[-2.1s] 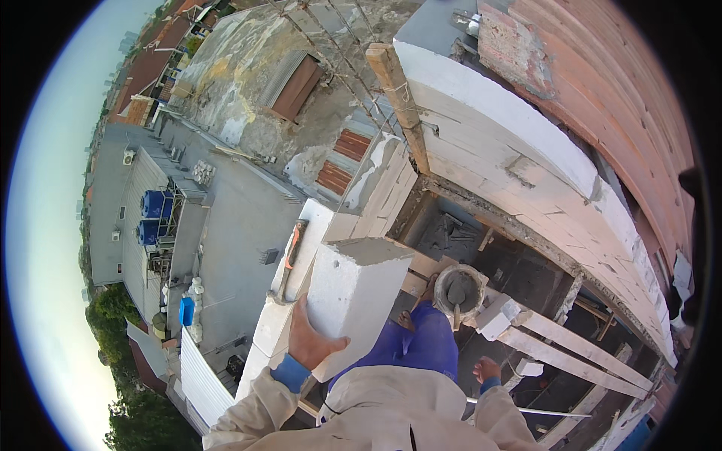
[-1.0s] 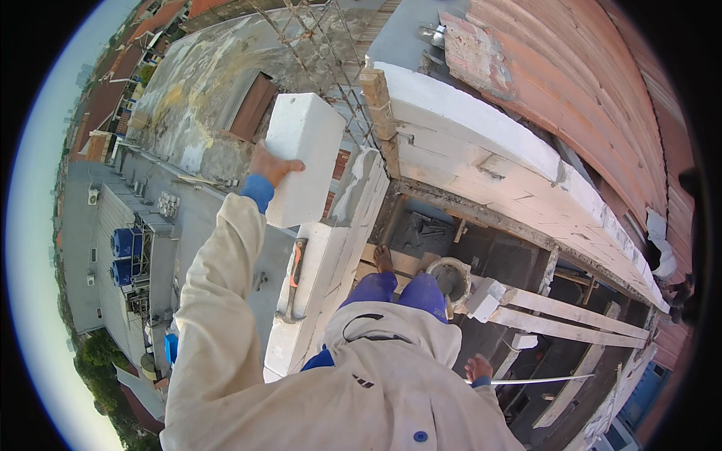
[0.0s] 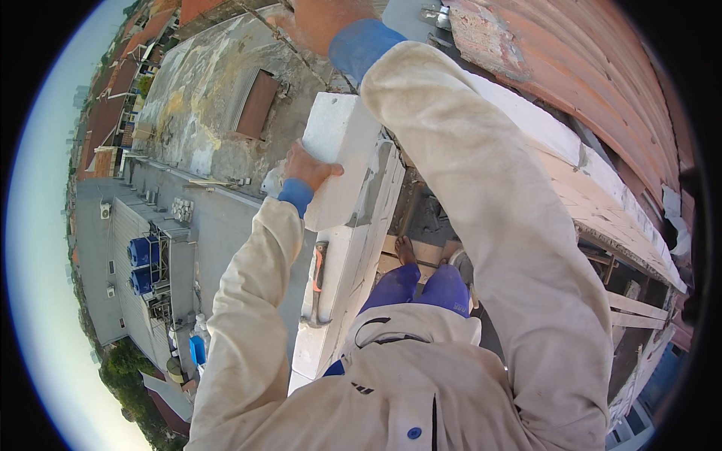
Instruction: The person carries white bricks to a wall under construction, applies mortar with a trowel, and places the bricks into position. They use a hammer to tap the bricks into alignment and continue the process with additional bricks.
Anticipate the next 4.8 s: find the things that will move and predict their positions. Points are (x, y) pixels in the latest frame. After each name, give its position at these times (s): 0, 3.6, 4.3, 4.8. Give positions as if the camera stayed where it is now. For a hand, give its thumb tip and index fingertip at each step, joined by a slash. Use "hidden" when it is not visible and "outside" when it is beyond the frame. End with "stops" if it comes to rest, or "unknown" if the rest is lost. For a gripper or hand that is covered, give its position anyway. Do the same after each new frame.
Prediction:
white concrete brick: (338, 158) (358, 167) (359, 169) (364, 166)
left hand: (337, 169)/(300, 142) (358, 201)/(336, 184) (359, 196)/(344, 178) (368, 195)/(353, 179)

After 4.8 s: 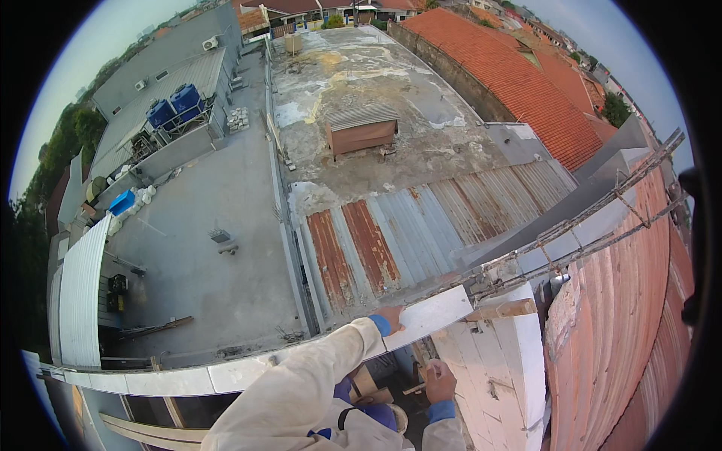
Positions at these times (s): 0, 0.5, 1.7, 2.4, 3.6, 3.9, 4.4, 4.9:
claw hammer with orange handle: hidden (335, 346) (398, 385) (437, 340) (434, 340) (442, 343) (442, 343) (464, 339)
left hand: (402, 329)/(403, 307) (339, 328)/(335, 308) (340, 320)/(333, 304) (404, 321)/(406, 301) (403, 323)/(404, 304) (401, 323)/(403, 304) (407, 324)/(411, 303) (417, 330)/(427, 306)
right hand: (428, 365)/(432, 361) (391, 373)/(393, 366) (394, 392)/(402, 387) (428, 350)/(436, 352) (430, 349)/(436, 352) (432, 351)/(439, 352) (435, 350)/(438, 356) (454, 342)/(452, 352)

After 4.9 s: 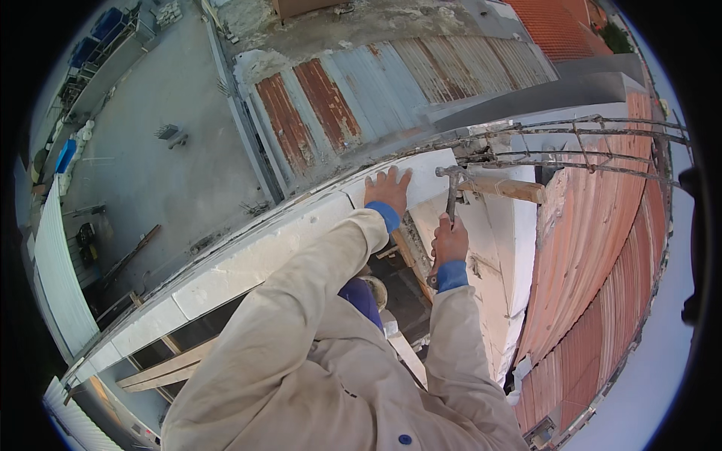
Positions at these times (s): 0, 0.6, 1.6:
claw hammer with orange handle: (450, 212) (422, 223) (392, 234)
left hand: (397, 199)/(407, 170) (358, 199)/(350, 189) (345, 187)/(341, 174)
right hand: (440, 215)/(437, 226) (413, 236)/(418, 235) (387, 249)/(393, 245)

